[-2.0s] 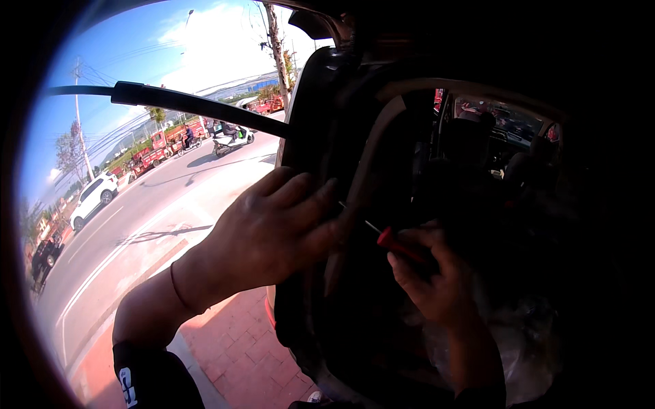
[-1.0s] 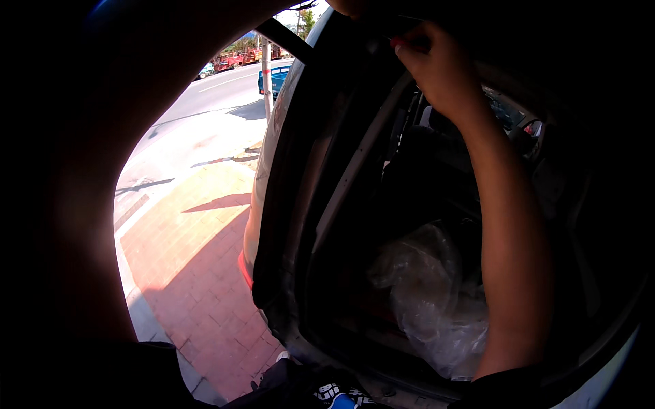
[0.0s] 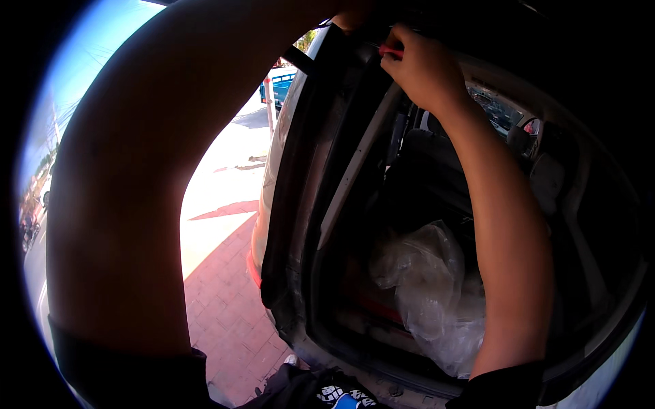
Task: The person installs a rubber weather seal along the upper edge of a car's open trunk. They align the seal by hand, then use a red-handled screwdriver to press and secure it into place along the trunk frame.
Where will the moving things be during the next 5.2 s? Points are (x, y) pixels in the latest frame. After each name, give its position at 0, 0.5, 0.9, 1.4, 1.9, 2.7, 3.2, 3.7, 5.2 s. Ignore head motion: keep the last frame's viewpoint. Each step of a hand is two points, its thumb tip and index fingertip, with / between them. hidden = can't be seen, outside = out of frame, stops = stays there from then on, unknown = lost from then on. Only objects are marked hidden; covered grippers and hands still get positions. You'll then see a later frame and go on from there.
red-handled screwdriver: (386, 50) (379, 130) (250, 186) (256, 230) (285, 239) (401, 67) (390, 28) (391, 29) (394, 39)
left hand: (351, 26)/(359, 21) (356, 174)/(337, 135) (257, 160)/(265, 138) (275, 213)/(287, 200) (303, 228)/(312, 215) (381, 63)/(383, 49) (313, 23)/(324, 14) (352, 28)/(366, 10) (355, 42)/(363, 20)
right hand: (383, 56)/(390, 45) (385, 135)/(392, 129) (281, 214)/(295, 177) (389, 42)/(388, 27) (382, 43)/(377, 27) (406, 71)/(414, 46) (386, 31)/(391, 28) (382, 30)/(388, 29) (395, 46)/(394, 38)

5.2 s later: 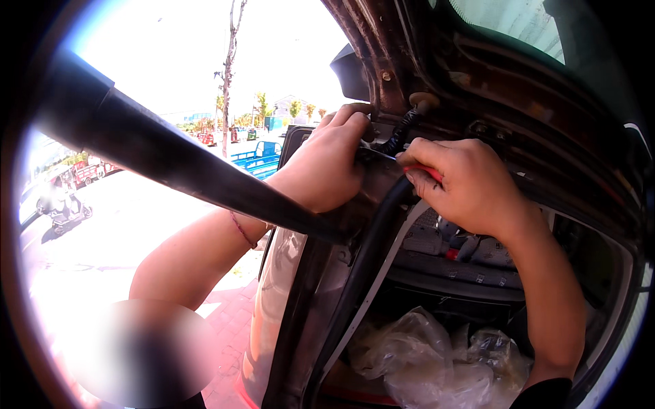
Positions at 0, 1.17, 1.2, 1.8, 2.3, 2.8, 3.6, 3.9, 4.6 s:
red-handled screwdriver: (413, 166) (428, 168) (425, 165) (440, 154) (413, 162) (289, 149) (308, 203) (311, 201) (314, 186)
left hand: (356, 159)/(368, 129) (355, 154)/(370, 109) (354, 152)/(370, 108) (360, 152)/(370, 104) (359, 123)/(370, 108) (282, 90)/(302, 98) (290, 112)/(312, 130) (292, 111)/(309, 130) (297, 105)/(314, 121)
right hand: (414, 176)/(413, 165) (428, 175)/(428, 164) (423, 170)/(423, 159) (433, 162)/(432, 148) (415, 155)/(423, 162) (374, 134)/(372, 117) (380, 157)/(380, 142) (377, 148)/(381, 133) (374, 144)/(370, 129)

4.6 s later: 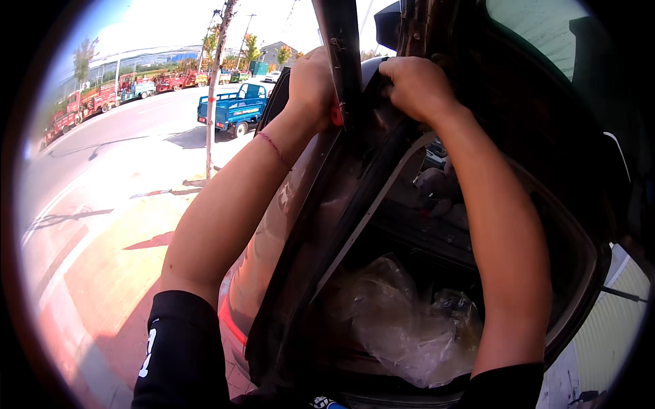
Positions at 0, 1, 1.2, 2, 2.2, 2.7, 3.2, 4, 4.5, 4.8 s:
red-handled screwdriver: (337, 110) (345, 108) (338, 109) (340, 112) (334, 122) hidden hidden hidden hidden (308, 106)
left hand: (337, 42)/(348, 57) (330, 53)/(347, 65) (330, 53)/(347, 66) (360, 68)/(369, 72) (380, 84)/(366, 82) (375, 95)/(349, 69) (373, 92)/(353, 66) (377, 93)/(353, 72) (377, 93)/(351, 70) (369, 75)/(342, 66)
right hand: (390, 88)/(388, 76) (395, 95)/(398, 86) (400, 94)/(407, 89) (393, 93)/(399, 86) (393, 96)/(397, 87) (388, 94)/(389, 81) (387, 94)/(390, 81) (389, 87)/(387, 81) (416, 82)/(415, 74) (417, 104)/(416, 96)

